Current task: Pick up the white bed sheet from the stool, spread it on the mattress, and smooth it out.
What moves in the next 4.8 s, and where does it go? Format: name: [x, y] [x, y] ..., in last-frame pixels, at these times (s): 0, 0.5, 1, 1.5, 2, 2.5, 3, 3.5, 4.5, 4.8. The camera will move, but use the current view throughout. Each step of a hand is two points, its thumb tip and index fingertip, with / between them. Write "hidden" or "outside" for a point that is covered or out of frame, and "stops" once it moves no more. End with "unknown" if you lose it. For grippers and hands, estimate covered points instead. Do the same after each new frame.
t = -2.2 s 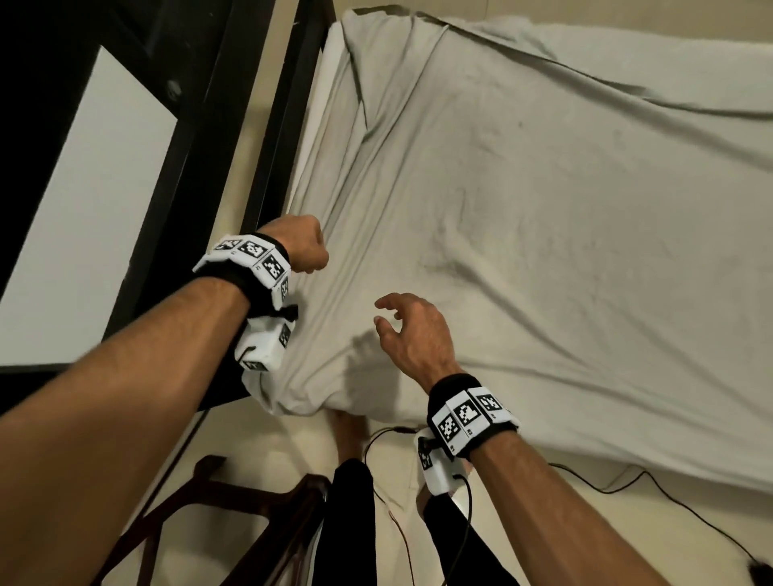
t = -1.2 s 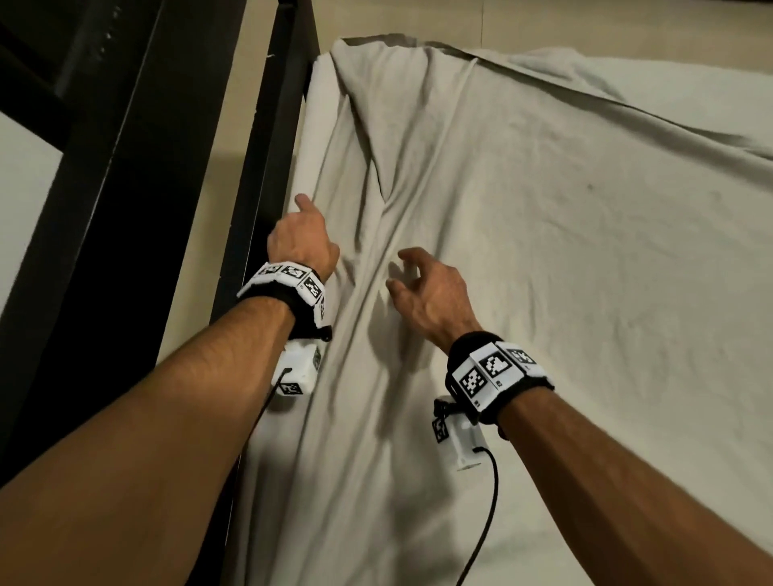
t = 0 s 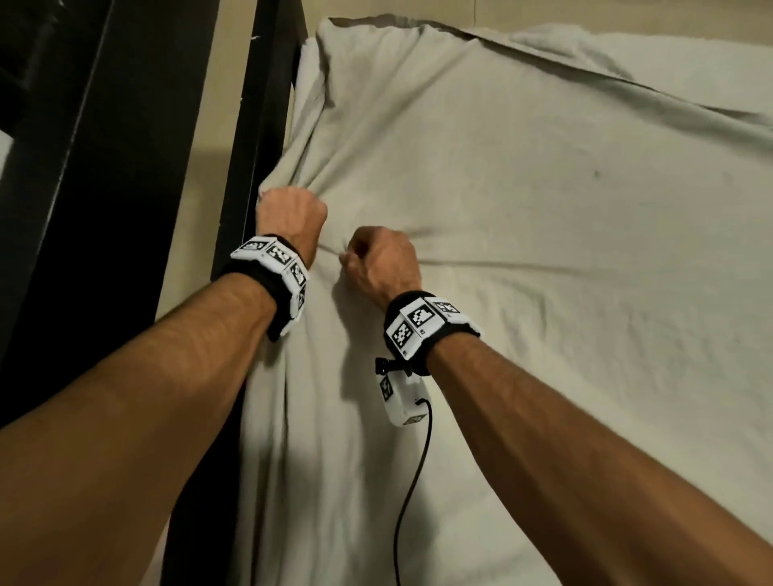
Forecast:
white bed sheet: [556, 302] [556, 310] [563, 353] [569, 410] [511, 464] [501, 435] [489, 483] [492, 486] [517, 500] [531, 521]
left hand: [294, 229]/[297, 231] [319, 288]/[294, 230] [314, 390]/[270, 351] [312, 532]/[277, 482] outside outside outside outside outside outside
right hand: [350, 254]/[352, 258] [346, 343]/[344, 290] [346, 442]/[331, 389] [388, 544]/[379, 515] outside/[297, 551] outside outside outside outside outside

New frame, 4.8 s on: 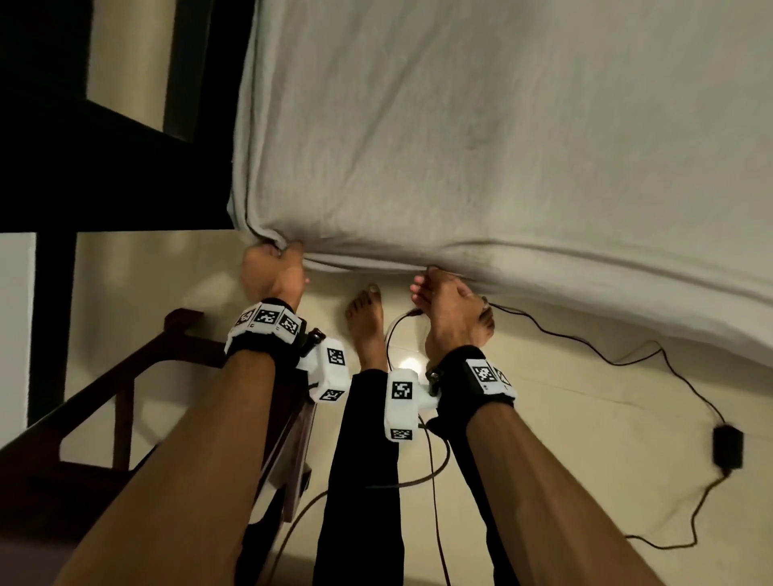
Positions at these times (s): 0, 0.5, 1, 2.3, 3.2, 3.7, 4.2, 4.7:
white bed sheet: [531, 145] [509, 146] [483, 143] [499, 34] [498, 36] outside outside outside
left hand: [297, 239]/[295, 263] [262, 237]/[263, 239] [247, 227]/[252, 247] [300, 199]/[271, 208] [249, 219]/[256, 224] [272, 181]/[268, 189] [361, 30]/outside [364, 34]/outside
right hand: [430, 276]/[423, 278] [353, 257]/[351, 272] [310, 238]/[301, 254] [244, 173]/[257, 151] [243, 198]/[252, 177] [341, 128]/[329, 89] [362, 5]/outside outside

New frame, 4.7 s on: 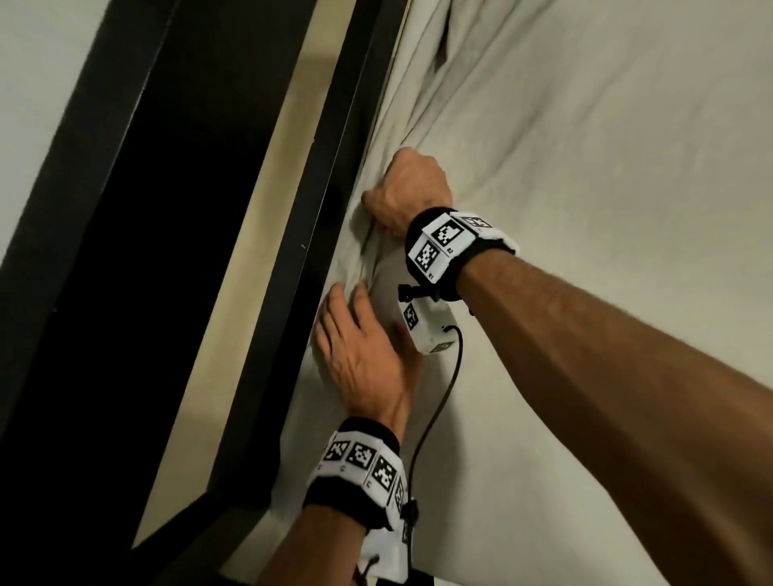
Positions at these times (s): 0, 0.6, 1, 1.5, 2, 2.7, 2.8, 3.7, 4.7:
white bed sheet: [592, 248] [594, 240] [603, 245] [603, 230] [662, 165] [661, 100] [658, 99] [626, 116] [615, 150]
left hand: [409, 334]/[359, 292] [408, 304]/[361, 246] [383, 249]/[334, 234] [387, 276]/[324, 256] [446, 169]/[404, 129] [482, 137]/[475, 78] [480, 145]/[474, 80] [475, 150]/[471, 82] [481, 134]/[468, 74]
right hand: [363, 192]/[386, 190] [358, 171]/[372, 186] [372, 230]/[372, 229] [338, 232]/[338, 202] [474, 128]/[484, 84] [486, 115]/[479, 89] outside/[490, 19] outside outside

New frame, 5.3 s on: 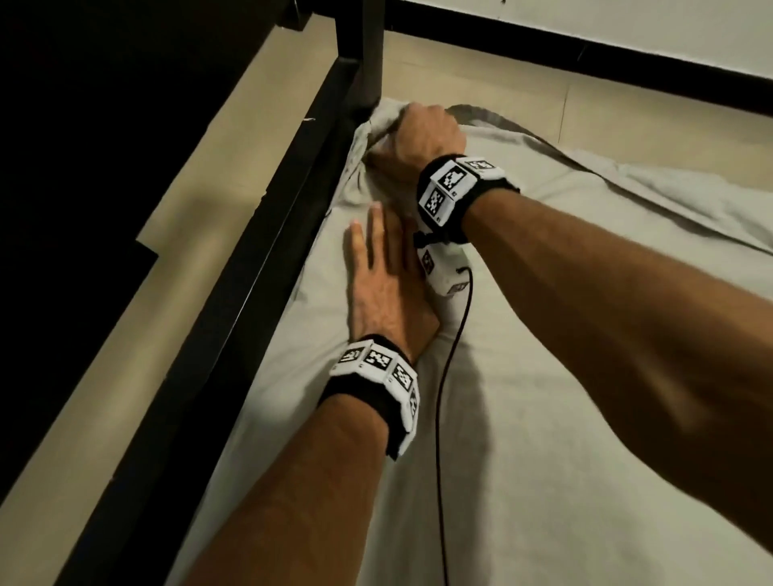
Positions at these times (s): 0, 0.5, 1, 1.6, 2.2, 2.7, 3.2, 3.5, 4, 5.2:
white bed sheet: [543, 399] [539, 374] [522, 393] [547, 389] [513, 383] [543, 381] [572, 395] [702, 417] outside outside
left hand: [435, 279]/[405, 214] [437, 298]/[424, 237] [431, 290]/[409, 222] [438, 262]/[360, 203] [426, 253]/[370, 192] [432, 257]/[370, 195] [431, 260]/[367, 200] [407, 334]/[335, 280] [341, 499]/[270, 425] outside
right hand: [389, 134]/[402, 136] [371, 96]/[379, 114] [364, 138]/[377, 132] [353, 172]/[364, 169] [367, 151]/[382, 145] [361, 150]/[385, 143] [378, 183]/[390, 154] [379, 258]/[393, 201] [326, 467]/[338, 382] outside

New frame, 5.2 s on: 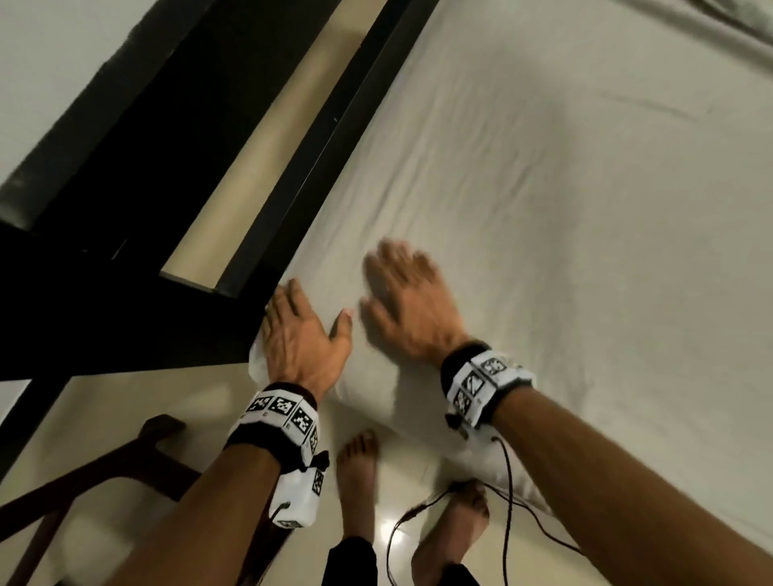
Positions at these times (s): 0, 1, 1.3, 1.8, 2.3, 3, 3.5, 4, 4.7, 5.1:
white bed sheet: [580, 242] [494, 251] [505, 239] [515, 253] [609, 336] [705, 373] outside outside outside outside
left hand: [344, 314]/[290, 283] [314, 371]/[261, 333] [305, 363]/[291, 341] [304, 369]/[268, 362] [427, 442]/[400, 375] [541, 492]/[550, 435] outside/[675, 518] outside outside outside
right hand: [364, 304]/[371, 260] [284, 342]/[282, 328] [261, 344]/[284, 322] [274, 357]/[270, 325] [453, 481]/[449, 424] [582, 478]/[592, 455] outside/[737, 565] outside outside outside

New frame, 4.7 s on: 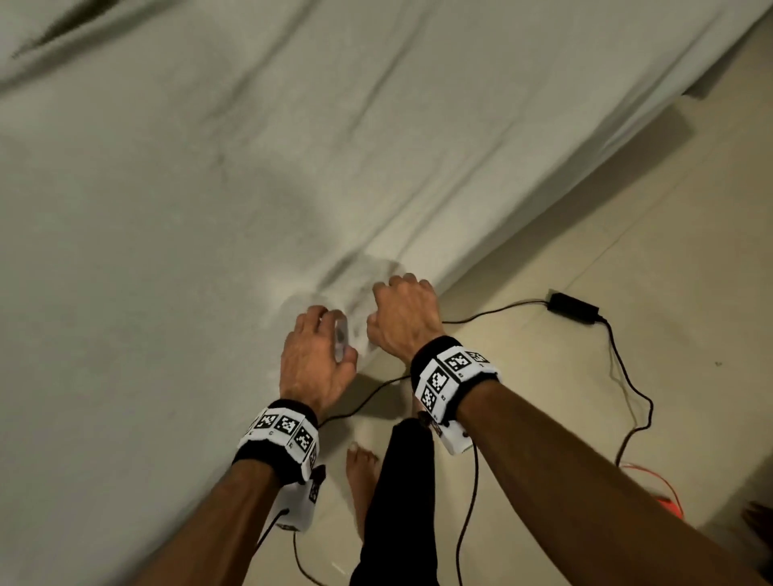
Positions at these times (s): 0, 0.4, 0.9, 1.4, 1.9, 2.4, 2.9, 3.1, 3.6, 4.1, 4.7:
white bed sheet: [266, 199] [297, 182] [345, 140] [406, 90] [425, 58] [450, 36] [470, 18] outside outside outside outside
left hand: [352, 348]/[337, 315] [437, 295]/[431, 274] [502, 224]/[491, 209] [590, 149]/[564, 140] [634, 117]/[617, 101] [676, 57]/[669, 32] outside outside outside outside outside
right hand: [373, 309]/[379, 288] [445, 229]/[452, 230] [552, 163]/[551, 167] [630, 129]/[642, 92] [650, 72]/[650, 44] outside outside outside outside outside outside

